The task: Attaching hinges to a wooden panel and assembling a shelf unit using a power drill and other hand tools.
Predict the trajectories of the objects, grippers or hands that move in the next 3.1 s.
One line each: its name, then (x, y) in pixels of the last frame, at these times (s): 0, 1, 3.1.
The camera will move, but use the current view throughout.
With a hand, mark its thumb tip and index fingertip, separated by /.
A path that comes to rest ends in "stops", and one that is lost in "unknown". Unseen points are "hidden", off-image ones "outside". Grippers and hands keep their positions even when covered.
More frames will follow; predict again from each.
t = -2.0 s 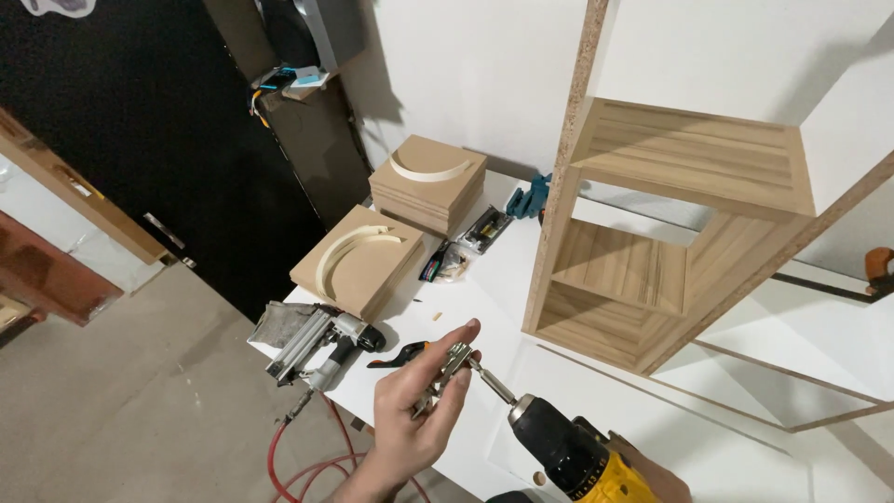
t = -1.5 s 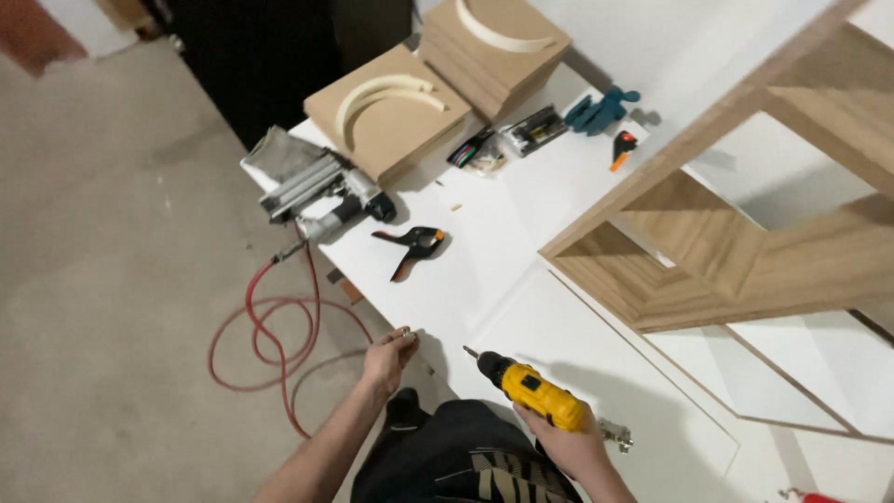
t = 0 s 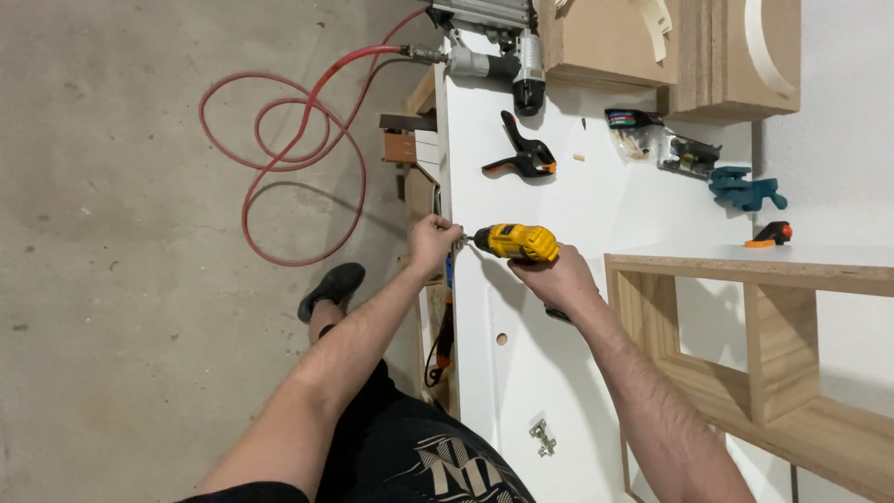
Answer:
yellow cordless drill: (520, 245) (516, 238) (543, 212)
metal cabinet hinge: (457, 240) (456, 239) (413, 265)
left hand: (455, 229)/(451, 229) (456, 231)/(450, 231) (426, 262)/(431, 267)
right hand: (514, 261)/(533, 267) (508, 260)/(527, 260) (531, 335)/(556, 322)

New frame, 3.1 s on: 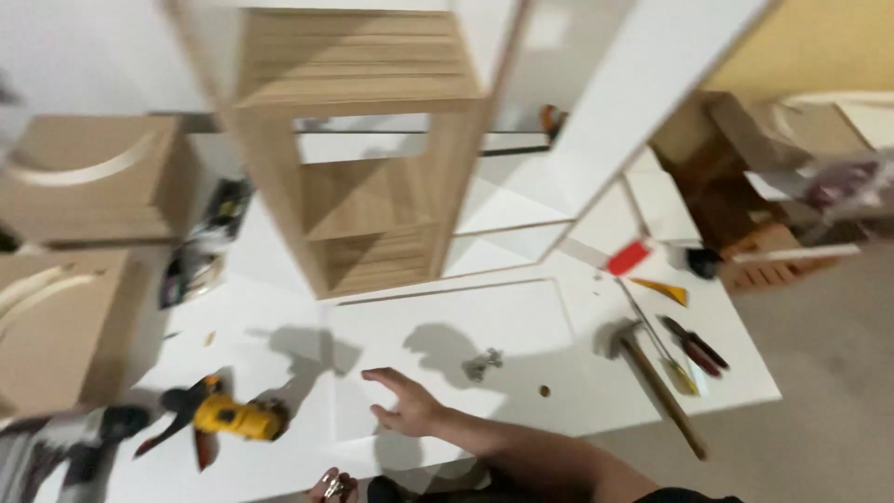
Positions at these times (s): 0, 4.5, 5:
metal cabinet hinge: (335, 485) (542, 279) (540, 295)
left hand: (333, 468)/(340, 460) (550, 272)/(554, 244) (547, 283)/(549, 255)

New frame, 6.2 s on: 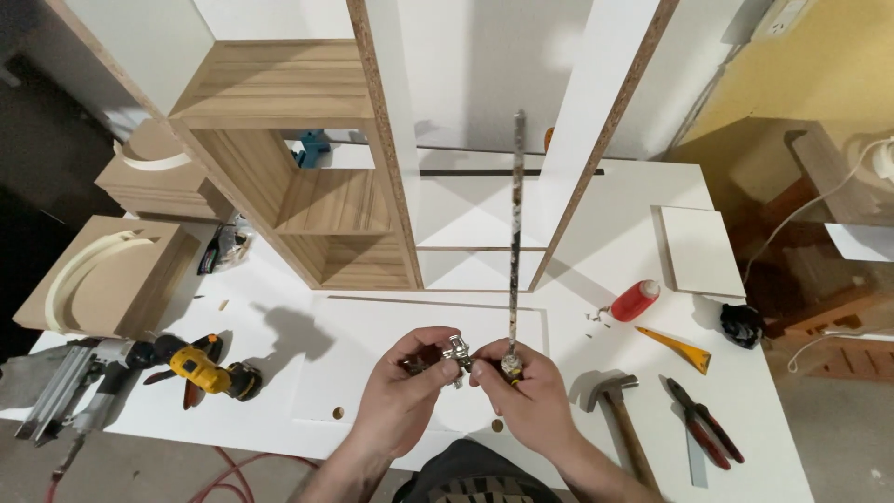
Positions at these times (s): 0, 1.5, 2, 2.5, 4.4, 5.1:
metal cabinet hinge: (455, 356) (337, 312) (322, 314) (355, 311) (269, 405) (320, 405)
long yellow-handled screwdriver: (515, 258) hidden hidden (462, 381) (618, 350) (618, 350)
left hand: (454, 365)/(455, 337) (353, 302)/(345, 283) (342, 307)/(335, 281) (368, 312)/(369, 284) (287, 410)/(284, 393) (331, 414)/(333, 405)

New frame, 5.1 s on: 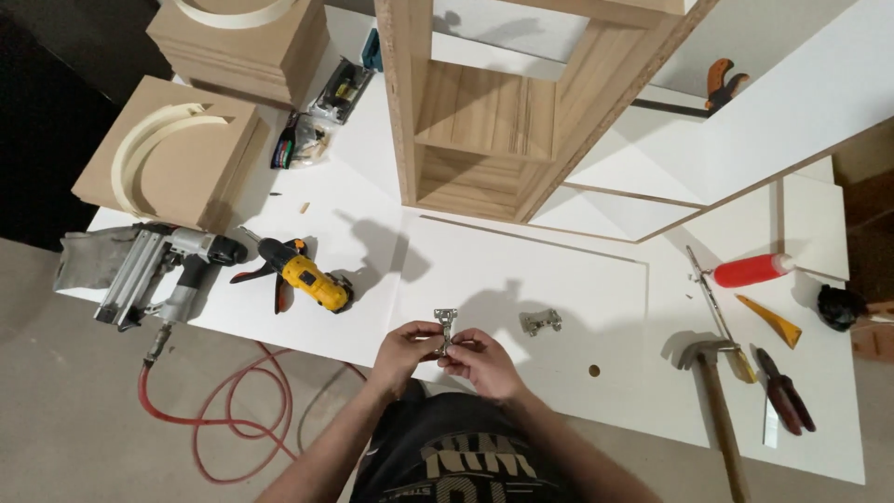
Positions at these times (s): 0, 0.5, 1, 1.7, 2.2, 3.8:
metal cabinet hinge: (444, 331) (440, 351) (432, 345) stops
metal cabinet hinge: (541, 321) (541, 321) (541, 321) (541, 321) (541, 321) (579, 376)
left hand: (447, 340)/(441, 329) (427, 363)/(425, 355) (429, 353)/(427, 345) (430, 359)/(436, 338) (430, 360)/(437, 335) (564, 374)/(565, 370)
right hand: (448, 351)/(450, 343) (429, 375)/(435, 369) (445, 332)/(444, 328) (441, 329)/(447, 327) (447, 328)/(451, 326) (599, 360)/(600, 362)

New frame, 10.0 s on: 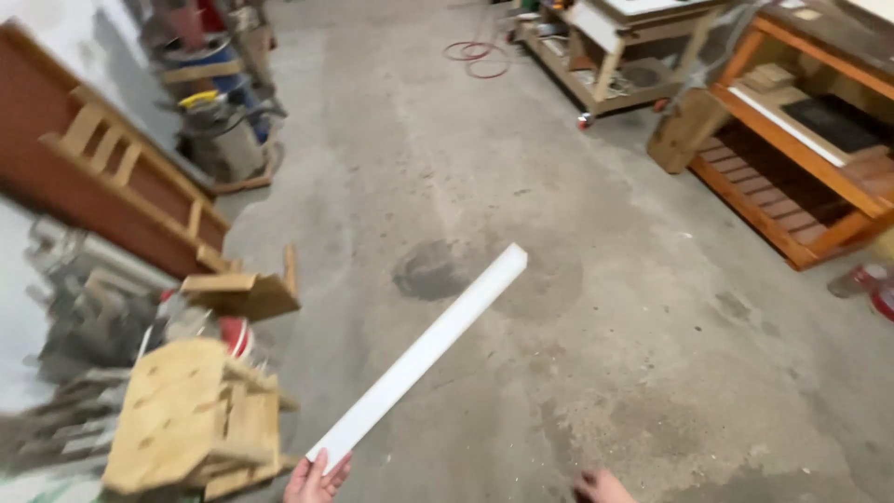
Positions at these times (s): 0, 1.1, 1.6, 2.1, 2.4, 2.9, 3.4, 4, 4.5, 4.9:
long white wooden strip: (419, 356) (547, 73) (545, 19) (532, 31) outside outside outside outside outside outside
left hand: (324, 451)/(325, 448) (453, 131)/(450, 127) unknown
right hand: (560, 452)/(573, 467) (566, 40)/(560, 47) (546, 13)/(549, 28) (549, 10)/(550, 17) outside outside outside outside outside outside

